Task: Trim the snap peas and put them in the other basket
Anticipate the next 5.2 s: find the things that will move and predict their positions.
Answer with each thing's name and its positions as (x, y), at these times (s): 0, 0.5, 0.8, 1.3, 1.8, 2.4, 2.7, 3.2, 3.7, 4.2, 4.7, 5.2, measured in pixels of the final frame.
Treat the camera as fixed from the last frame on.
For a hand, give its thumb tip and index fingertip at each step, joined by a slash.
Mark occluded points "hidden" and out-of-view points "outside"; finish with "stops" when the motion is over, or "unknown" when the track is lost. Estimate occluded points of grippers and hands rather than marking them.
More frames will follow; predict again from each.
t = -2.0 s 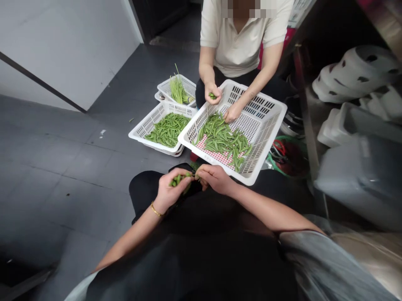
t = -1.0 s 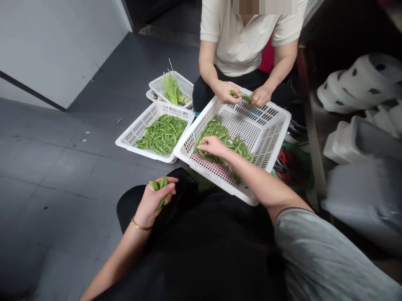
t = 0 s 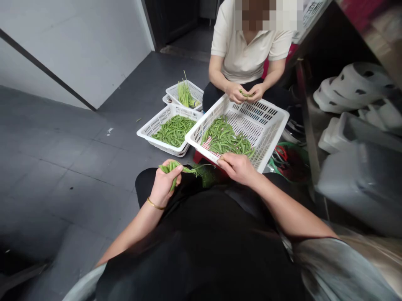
handful of snap peas: (171, 172) (190, 187) (178, 164) (173, 159) (192, 171) (172, 173) (176, 182) (176, 168) (170, 163) (186, 168) (180, 179) (184, 184)
green snap pea pod: hidden hidden hidden hidden (207, 178) (193, 170) (195, 175) hidden hidden hidden hidden hidden
green snap pea pod: hidden hidden hidden hidden hidden hidden hidden hidden hidden (204, 167) (192, 178) hidden
left hand: (185, 165)/(179, 168) (193, 186)/(193, 179) (187, 159)/(185, 160) (177, 154)/(180, 153) (204, 169)/(203, 170) (184, 166)/(183, 166) (189, 176)/(188, 175) (184, 161)/(184, 164) (175, 158)/(177, 156) (196, 165)/(196, 162) (193, 172)/(190, 173) (195, 182)/(196, 181)
right hand: (215, 162)/(216, 166) (201, 184)/(206, 186) (208, 173)/(208, 176) (223, 144)/(225, 144) (202, 162)/(206, 166) (218, 163)/(218, 160) (200, 173)/(204, 179) (206, 170)/(205, 175) (212, 148)/(215, 148) (204, 163)/(208, 168) (197, 185)/(201, 190) (205, 182)/(202, 173)

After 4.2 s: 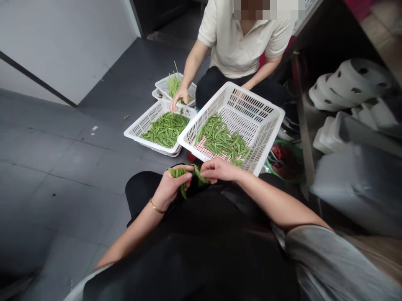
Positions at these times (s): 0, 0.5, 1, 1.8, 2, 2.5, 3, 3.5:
handful of snap peas: (180, 178) (173, 193) (178, 198) (161, 173) (167, 177) (171, 183) (179, 194) (178, 190)
green snap pea pod: (200, 175) (187, 191) hidden hidden hidden hidden hidden hidden
left hand: (191, 175)/(190, 170) (187, 185)/(185, 185) (190, 196)/(191, 194) (169, 164)/(168, 161) (171, 168)/(170, 167) (183, 176)/(181, 176) (193, 186)/(192, 185) (191, 181)/(191, 181)
right hand: (199, 171)/(204, 176) (192, 199)/(197, 203) (201, 196)/(198, 184) (203, 190)/(203, 188) (220, 161)/(222, 161) (226, 157)/(230, 155) (197, 193)/(200, 190) (202, 195)/(200, 191)

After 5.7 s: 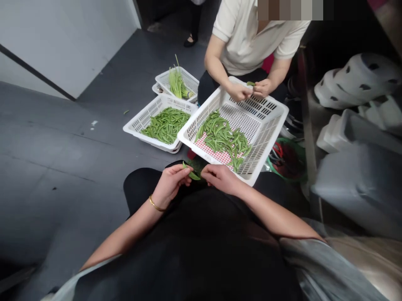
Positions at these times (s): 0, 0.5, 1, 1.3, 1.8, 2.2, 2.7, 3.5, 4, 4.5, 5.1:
handful of snap peas: (192, 173) (192, 196) (185, 203) (190, 181) (167, 163) (179, 169) (181, 187) (167, 185) (160, 173) (168, 173) (177, 181)
green snap pea pod: hidden hidden hidden hidden hidden (215, 156) (191, 207) (189, 181) hidden hidden hidden
left hand: (193, 171)/(194, 170) (195, 192)/(198, 192) (196, 200)/(196, 200) (187, 183)/(192, 178) (178, 165)/(180, 166) (192, 168)/(194, 165) (197, 193)/(199, 193) (186, 184)/(184, 183) (163, 168)/(166, 178) (182, 175)/(182, 177) (194, 174)/(192, 179)
right hand: (201, 176)/(202, 181) (205, 191)/(207, 196) (197, 191)/(199, 192) (203, 177)/(206, 186) (225, 145)/(232, 150) (215, 163)/(221, 165) (198, 185)/(199, 188) (196, 179)/(196, 184) (214, 189)/(211, 180) (231, 152)/(232, 153) (199, 185)/(196, 183)

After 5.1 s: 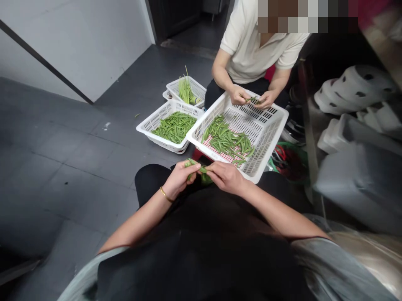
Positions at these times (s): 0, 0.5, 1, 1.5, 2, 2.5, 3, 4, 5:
handful of snap peas: (188, 169) (212, 151) (192, 174) (177, 161) (161, 147) (167, 149) (180, 163) (190, 171) (188, 164)
green snap pea pod: (202, 170) (220, 163) (205, 171) (189, 161) hidden hidden hidden hidden hidden
left hand: (204, 163)/(202, 169) (227, 158)/(227, 158) (206, 172)/(205, 178) (180, 152)/(181, 155) (170, 147)/(170, 148) (176, 147)/(178, 150) (189, 162)/(189, 167) (204, 170)/(203, 167) (193, 161)/(196, 159)
right hand: (208, 173)/(205, 172) (235, 164)/(233, 167) (208, 172)/(208, 174) (190, 159)/(193, 162) (201, 178)/(203, 177) (196, 175)/(199, 174) (187, 186)/(186, 172) (211, 175)/(211, 173) (239, 161)/(237, 159)

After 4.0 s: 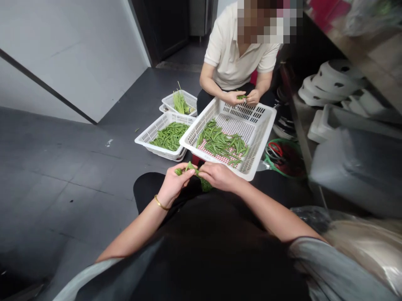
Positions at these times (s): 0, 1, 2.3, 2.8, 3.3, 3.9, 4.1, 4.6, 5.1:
handful of snap peas: (180, 171) (179, 166) (181, 179) (187, 184) (188, 189) (186, 172) (177, 164) (172, 159) (180, 173)
green snap pea pod: hidden hidden (194, 184) (194, 192) hidden hidden hidden hidden hidden
left hand: (193, 169)/(194, 167) (184, 162)/(187, 160) (194, 176)/(197, 179) (200, 184)/(202, 185) (199, 193)/(197, 195) (197, 167)/(194, 172) (180, 157)/(180, 159) (183, 158)/(181, 162) (195, 172)/(193, 177)
right hand: (202, 174)/(203, 173) (234, 161)/(233, 160) (200, 190)/(208, 198) (206, 188)/(209, 189) (201, 190)/(202, 194) (198, 172)/(203, 179) (196, 180)/(199, 182) (232, 153)/(232, 153) (193, 170)/(195, 171)

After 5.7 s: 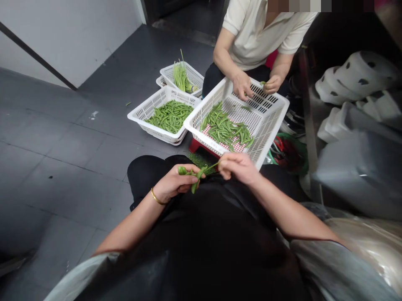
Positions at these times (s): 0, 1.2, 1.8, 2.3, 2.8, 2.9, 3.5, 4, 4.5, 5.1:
handful of snap peas: (185, 172) (178, 154) (189, 168) (183, 165) (184, 168) (185, 169) (165, 151) (181, 153) (183, 167) (188, 181)
green snap pea pod: hidden hidden (206, 176) (203, 164) (202, 163) (200, 161) hidden hidden hidden hidden
left hand: (200, 180)/(204, 177) (188, 155)/(185, 154) (208, 166)/(208, 166) (199, 159)/(200, 160) (198, 166)/(197, 164) (196, 167)/(195, 164) (173, 145)/(175, 142) (193, 152)/(195, 147) (200, 160)/(198, 163) (200, 178)/(201, 180)
right hand: (220, 163)/(221, 173) (232, 151)/(234, 150) (210, 167)/(211, 168) (229, 158)/(228, 162) (211, 162)/(214, 171) (213, 163)/(218, 171) (223, 175)/(217, 166) (232, 137)/(237, 138) (206, 174)/(207, 176) (213, 176)/(210, 167)

